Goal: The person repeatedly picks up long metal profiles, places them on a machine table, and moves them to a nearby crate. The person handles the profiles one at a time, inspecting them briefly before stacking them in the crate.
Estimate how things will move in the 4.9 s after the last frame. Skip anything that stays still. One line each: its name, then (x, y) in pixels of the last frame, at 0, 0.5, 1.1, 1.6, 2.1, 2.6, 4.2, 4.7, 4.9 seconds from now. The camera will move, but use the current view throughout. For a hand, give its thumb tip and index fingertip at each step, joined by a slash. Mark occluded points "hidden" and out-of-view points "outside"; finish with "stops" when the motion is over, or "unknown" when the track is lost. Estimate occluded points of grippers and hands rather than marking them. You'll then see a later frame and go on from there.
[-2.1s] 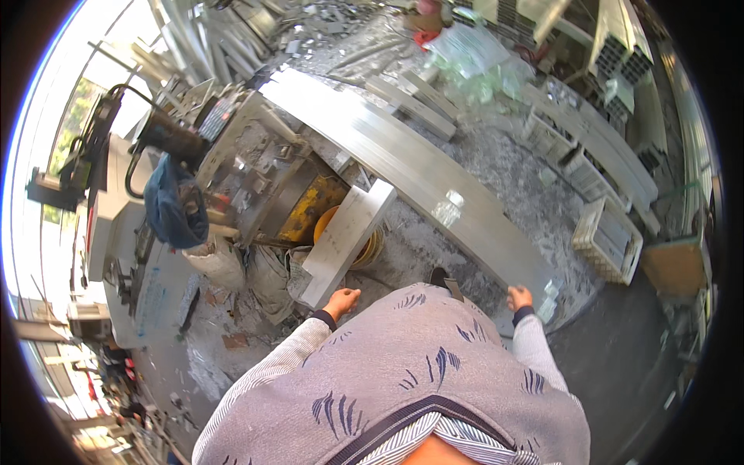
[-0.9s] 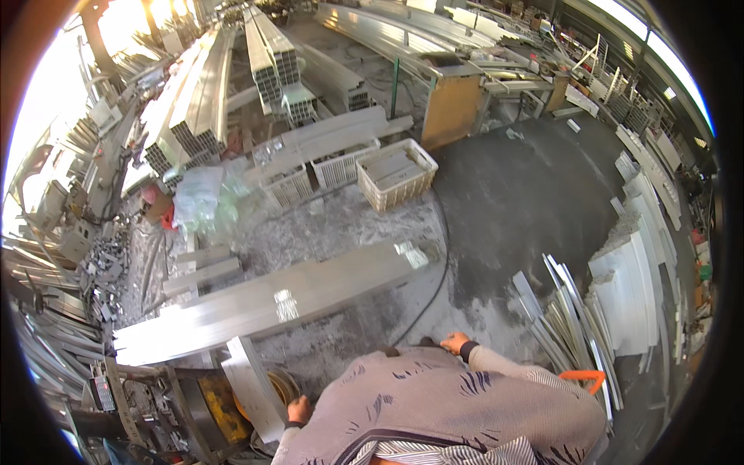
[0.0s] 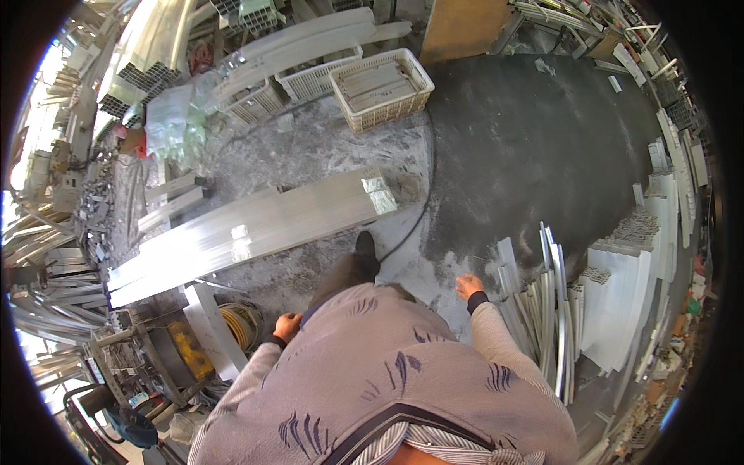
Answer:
left hand: (301, 313)/(297, 317) (312, 195)/(313, 200) (357, 208)/(352, 212) (383, 131)/(380, 138) (363, 153)/(355, 155) outside unknown
right hand: (455, 280)/(461, 275) (464, 286)/(471, 286) (488, 183)/(493, 187) (512, 144)/(515, 149) (506, 186)/(508, 197) (484, 146)/(489, 153) (501, 132)/(501, 133) (494, 107)/(493, 108) (488, 92)/(486, 91)

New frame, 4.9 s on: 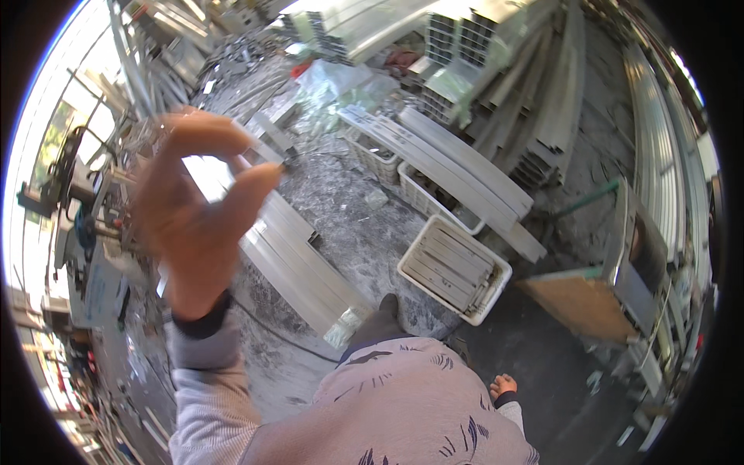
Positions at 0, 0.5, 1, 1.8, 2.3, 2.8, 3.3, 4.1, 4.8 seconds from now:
pair of long aluminium tubes marked 670: (258, 145) (258, 145) (258, 145) (258, 145) (258, 145) (258, 145) (258, 145) (261, 149) (244, 130)
bundle of short aluminium tubes marked 470: (274, 133) (274, 133) (274, 133) (274, 133) (274, 133) (274, 133) (277, 131) (270, 138) (248, 119)
left hand: (251, 164)/(233, 154) (330, 341)/(326, 346) (320, 331)/(324, 338) (286, 246)/(288, 255) (233, 165)/(236, 169) (259, 205)/(264, 209) (246, 159)/(260, 166) (259, 150)/(269, 152) (242, 138)/(253, 139)
right hand: (496, 379)/(501, 373) (486, 321)/(495, 312) (462, 223)/(466, 215) (413, 152)/(422, 151) (317, 95)/(326, 96) (287, 111)/(296, 112) (289, 129)/(291, 136) (275, 138)/(278, 147) (271, 125)/(271, 132)

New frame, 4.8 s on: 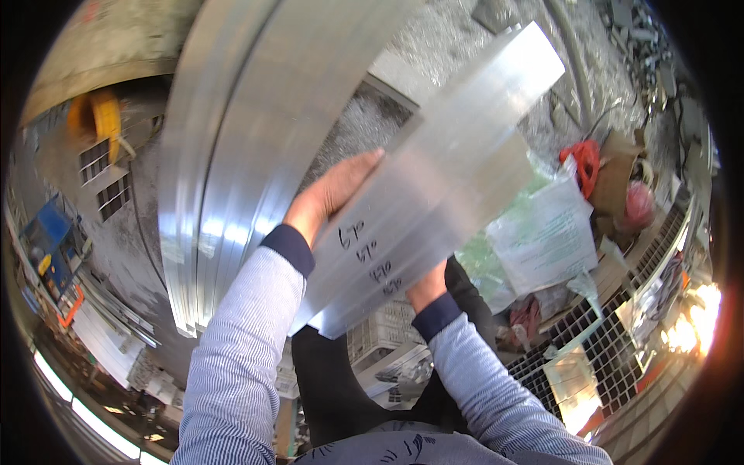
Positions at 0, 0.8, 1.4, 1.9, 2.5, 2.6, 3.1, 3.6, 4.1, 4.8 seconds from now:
pair of long aluminium tubes marked 670: (409, 174) outside outside outside outside (253, 464) (226, 452) (238, 454) (245, 457) (270, 454)
bundle of short aluminium tubes marked 470: (439, 228) outside outside outside (259, 459) (253, 456) (225, 447) (232, 446) (237, 449) (260, 448)
left hand: (383, 151)/(392, 166) (181, 461)/(195, 438) unknown
right hand: (426, 233)/(410, 222) outside outside outside (261, 453)/(266, 453) (250, 451)/(257, 448) (221, 443)/(227, 440) (226, 441)/(231, 440) (231, 445)/(238, 444) (257, 446)/(260, 445)

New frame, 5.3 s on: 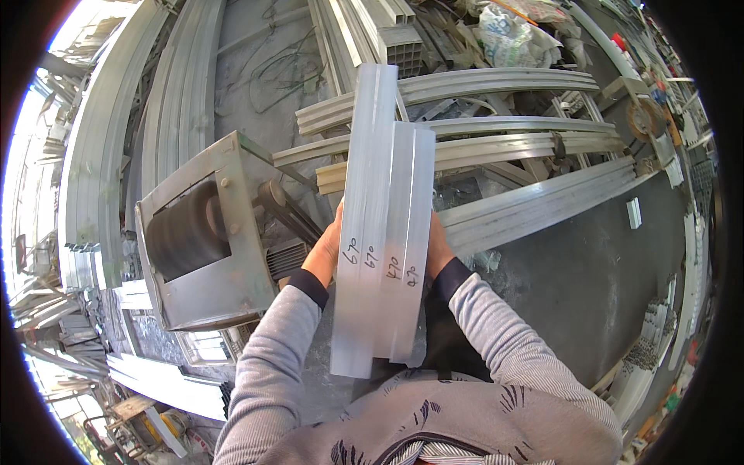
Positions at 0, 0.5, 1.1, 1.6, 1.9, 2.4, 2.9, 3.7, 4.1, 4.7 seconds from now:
pair of long aluminium tubes marked 670: (366, 209) (364, 191) (372, 194) (374, 186) (368, 185) (348, 221) (230, 294) (194, 282) (185, 235) (192, 252)
bundle of short aluminium tubes marked 470: (407, 238) (401, 197) (406, 196) (409, 193) (407, 196) (369, 199) stops
right hand: (409, 217)/(405, 210) (411, 182)/(407, 174) (420, 204)/(419, 191) (451, 273)/(456, 253) (451, 279)/(455, 254) (352, 252)/(351, 237) (249, 325)/(252, 314) (207, 281)/(191, 247) (187, 230)/(185, 199) (199, 246)/(193, 219)

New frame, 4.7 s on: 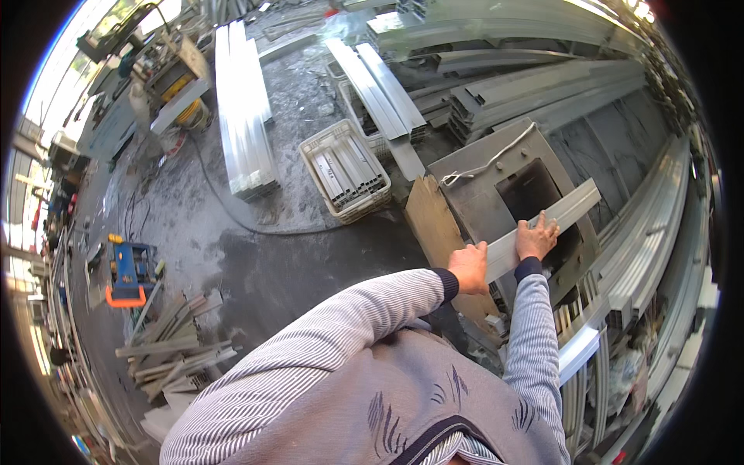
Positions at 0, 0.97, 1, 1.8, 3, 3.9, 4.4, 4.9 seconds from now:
pair of long aluminium tubes marked 670: (537, 232) (456, 255) (459, 252) (537, 195) (445, 239) (543, 192) (517, 209) (469, 232)
left hand: (482, 291)/(477, 253) (368, 316)/(363, 286) (368, 316)/(364, 286) (479, 249)/(470, 217) (355, 308)/(344, 275) (487, 240)/(476, 206) (435, 274)/(430, 239) (378, 299)/(372, 267)
right hand: (526, 222)/(544, 211) (417, 257)/(446, 245) (417, 256)/(446, 244) (518, 186)/(538, 177) (403, 241)/(445, 233) (511, 185)/(539, 178) (471, 210)/(503, 201) (416, 241)/(451, 230)

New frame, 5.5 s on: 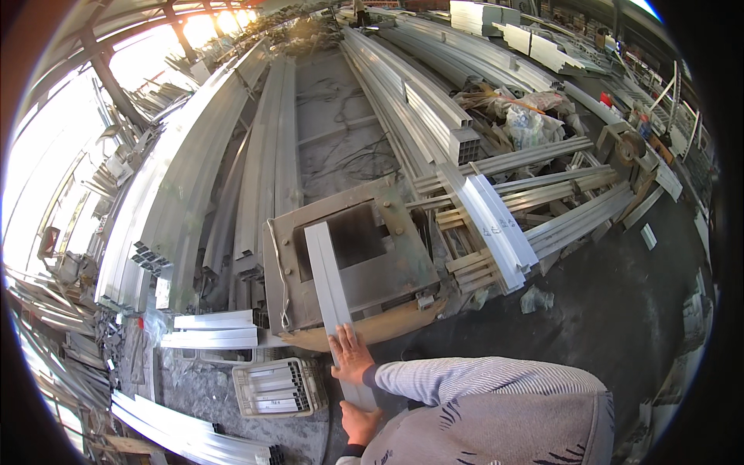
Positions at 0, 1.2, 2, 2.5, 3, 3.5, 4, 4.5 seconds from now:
pair of long aluminium tubes marked 670: (337, 314) (361, 269) (354, 330) (317, 241) (313, 271) (334, 322) (361, 356) (366, 360)
left hand: (381, 409)/(351, 408) (398, 359)/(366, 356) (398, 420)/(370, 420) (350, 315)/(319, 311) (354, 356)/(324, 354) (379, 410)/(349, 408) (396, 438)/(366, 434) (385, 437)/(372, 434)
right hand: (334, 368)/(332, 336) (353, 312)/(353, 279) (351, 382)/(349, 350) (306, 269)/(308, 240) (307, 309)/(304, 279) (329, 367)/(328, 334) (357, 399)/(354, 365) (369, 386)/(368, 387)

